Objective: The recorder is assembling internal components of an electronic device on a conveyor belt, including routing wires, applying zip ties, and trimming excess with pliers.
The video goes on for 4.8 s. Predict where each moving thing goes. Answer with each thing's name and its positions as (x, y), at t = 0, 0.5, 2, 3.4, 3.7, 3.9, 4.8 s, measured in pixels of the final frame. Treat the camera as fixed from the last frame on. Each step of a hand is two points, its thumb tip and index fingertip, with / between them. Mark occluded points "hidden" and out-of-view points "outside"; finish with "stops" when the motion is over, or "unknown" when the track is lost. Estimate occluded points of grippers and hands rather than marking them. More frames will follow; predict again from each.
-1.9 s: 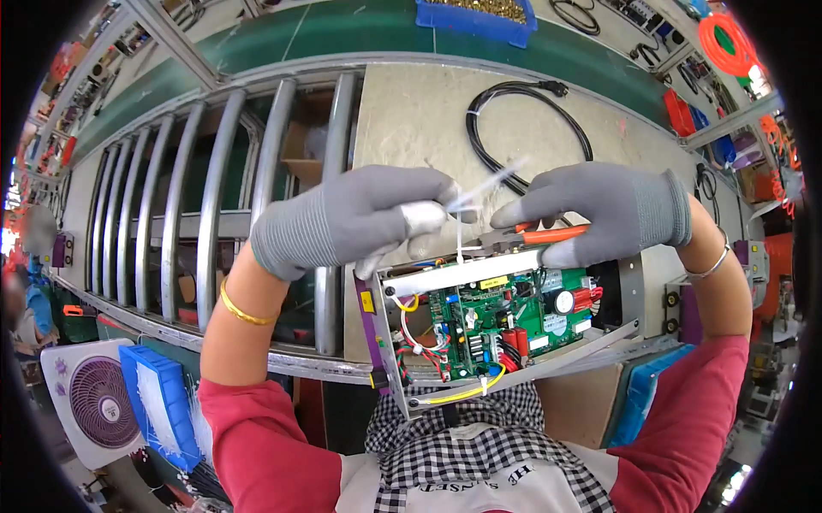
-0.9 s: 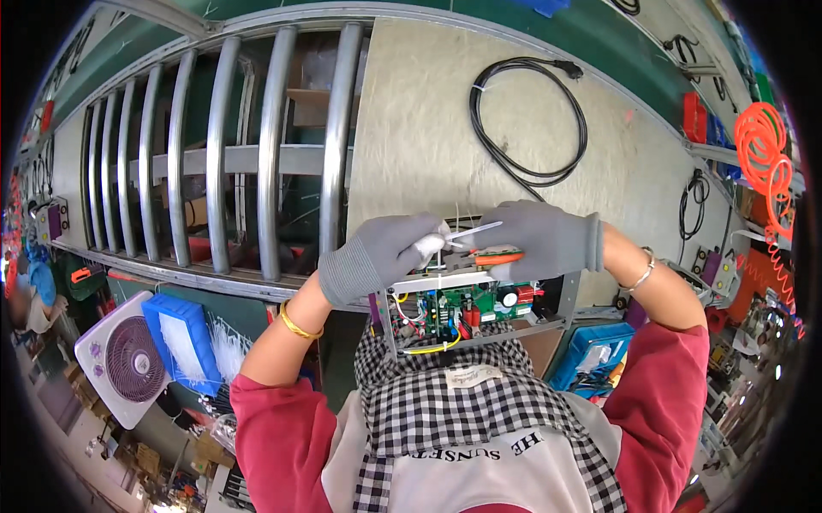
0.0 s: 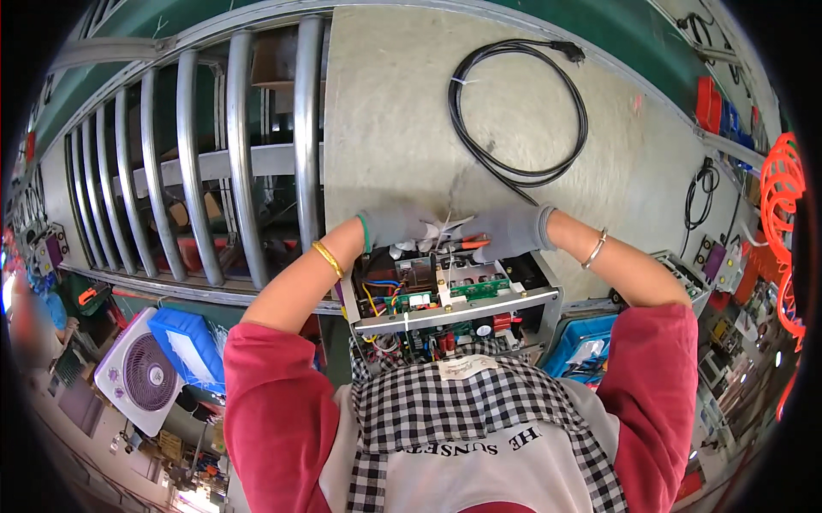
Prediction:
orange-handled cutting pliers: (466, 244) (507, 212) (487, 264) (590, 348) (585, 351) (596, 368) (575, 385)
bunch of white zip tie offcuts: (450, 224) (447, 192) (469, 237) (481, 314) (499, 266) hidden hidden
left hand: (433, 237)/(434, 246) (437, 209)/(436, 217) (451, 261)/(459, 260) (483, 317)/(483, 320) (506, 263)/(507, 254) (484, 284)/(487, 280) (218, 408)/(207, 404)
right hand: (483, 256)/(462, 241) (523, 223)/(510, 212) (513, 275)/(475, 259) (586, 351)/(601, 349) (584, 351)/(599, 347) (593, 362)/(609, 355) (431, 355)/(423, 350)

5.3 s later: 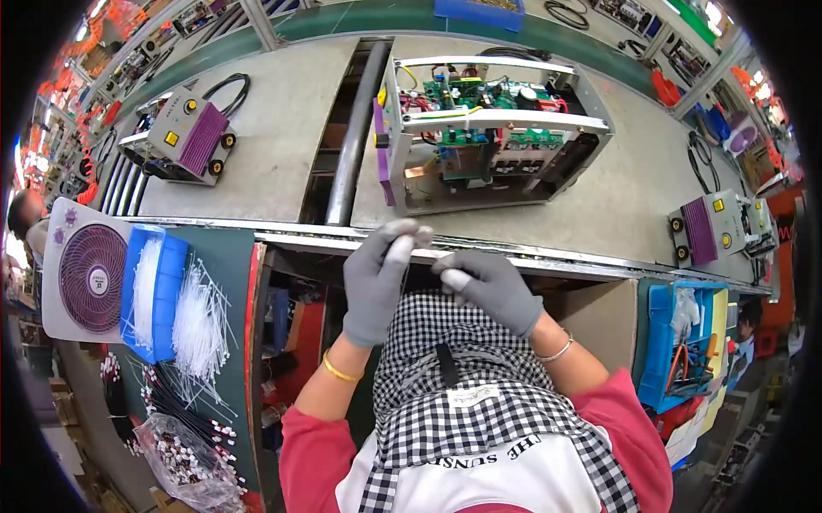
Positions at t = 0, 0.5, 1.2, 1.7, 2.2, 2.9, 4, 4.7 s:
white zip tie: (433, 250) (491, 179) (457, 158) (446, 156) (462, 164) (450, 157) (444, 153) hidden
left hand: (404, 238)/(414, 223) (436, 131)/(448, 131) (428, 132)/(451, 147) (428, 131)/(443, 142) (432, 132)/(447, 143) (420, 126)/(446, 145) (428, 129)/(436, 127) (435, 139)/(438, 129)
right hand: (448, 276)/(437, 271) (507, 213)/(503, 188) (481, 182)/(468, 164) (462, 172)/(459, 155) (479, 176)/(489, 174) (460, 164)/(474, 159) (455, 158)/(469, 155) (450, 147)/(465, 146)

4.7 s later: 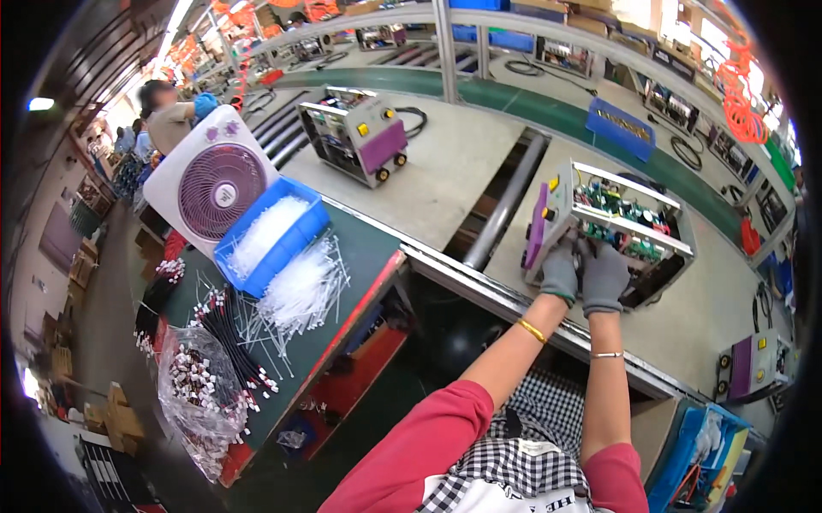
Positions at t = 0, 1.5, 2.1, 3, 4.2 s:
orange-handled cutting pliers: (690, 484) (690, 484) (690, 484) hidden (583, 298)
left hand: (569, 233)/(572, 226) (566, 227)/(578, 230) (548, 220)/(549, 216) (577, 270)/(576, 263) (558, 291)/(559, 273)
right hand: (582, 241)/(591, 245) (589, 248)/(586, 247) (620, 359)/(621, 352) (720, 443)/(725, 436) (569, 331)/(595, 301)

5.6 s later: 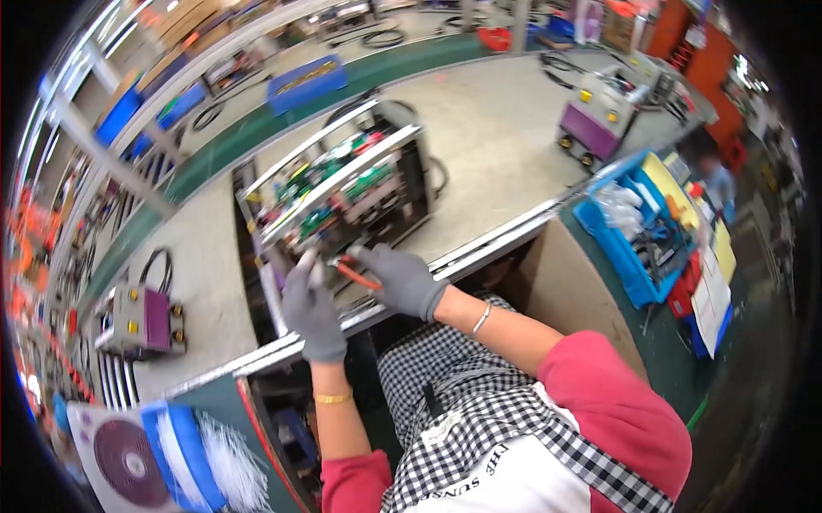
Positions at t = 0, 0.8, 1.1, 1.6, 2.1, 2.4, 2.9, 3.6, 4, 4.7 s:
orange-handled cutting pliers: (352, 271) (650, 234) stops
clear bottle with green label: hidden hidden outside outside outside outside (363, 457) (426, 370) (437, 377) (468, 426)
gold bottle cap: hidden hidden hidden hidden hidden hidden (376, 430) (431, 342) (438, 349) hidden
left hand: (318, 268)/(316, 253) (502, 289)/(508, 296) (423, 332)/(430, 328) (365, 473)/(359, 471) (346, 509)/outside (344, 511)/outside (392, 423)/(363, 429) (454, 356)/(428, 344) (467, 373)/(442, 339) (475, 402)/(443, 365)
right hand: (375, 284)/(361, 251) (645, 243)/(658, 215) (579, 229)/(577, 206) (436, 346)/(423, 340) (443, 356)/(431, 350) (441, 364)/(428, 359) (406, 402)/(382, 380) (418, 355)/(398, 337) (428, 356)/(397, 331) (440, 312)/(428, 331)

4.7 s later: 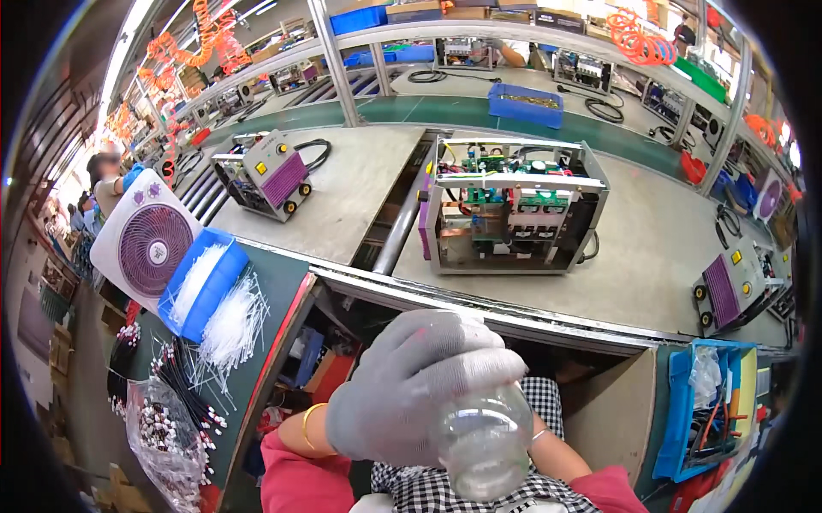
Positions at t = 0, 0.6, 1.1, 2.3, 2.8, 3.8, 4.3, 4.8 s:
clear bottle with green label: (484, 430) (510, 402) (516, 425) (507, 454) (513, 461) (509, 489) (527, 499) outside
left hand: (500, 421)/(517, 355) (521, 467)/(598, 440) (567, 495)/outside outside unknown

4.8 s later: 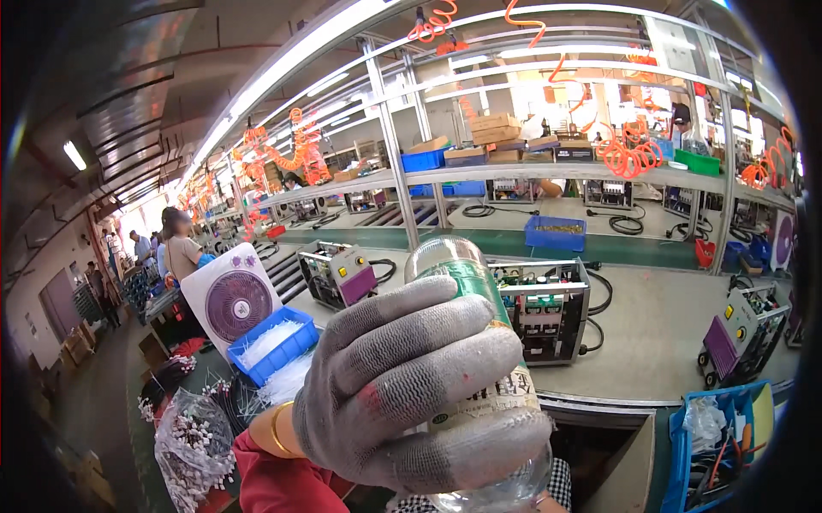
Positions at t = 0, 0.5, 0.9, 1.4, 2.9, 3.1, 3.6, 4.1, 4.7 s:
clear bottle with green label: (478, 376) (476, 373) (479, 374) (448, 370) (449, 472) (440, 469) (455, 464) (447, 471) (445, 472)
left hand: (518, 418)/(523, 422) (526, 418)/(516, 431) (546, 429)/(523, 443) (510, 440)/(515, 459) (467, 476)/(487, 464) (452, 472)/(488, 456) (479, 469)/(482, 455) (467, 469)/(489, 460) (457, 472)/(490, 462)
right hand: (519, 448)/(501, 453) (520, 446)/(501, 451) (521, 446)/(502, 450) (523, 446)/(503, 447) (467, 427)/(460, 435) (460, 437)/(456, 444) (482, 423)/(477, 419) (478, 431)/(476, 423) (472, 439)/(462, 436)

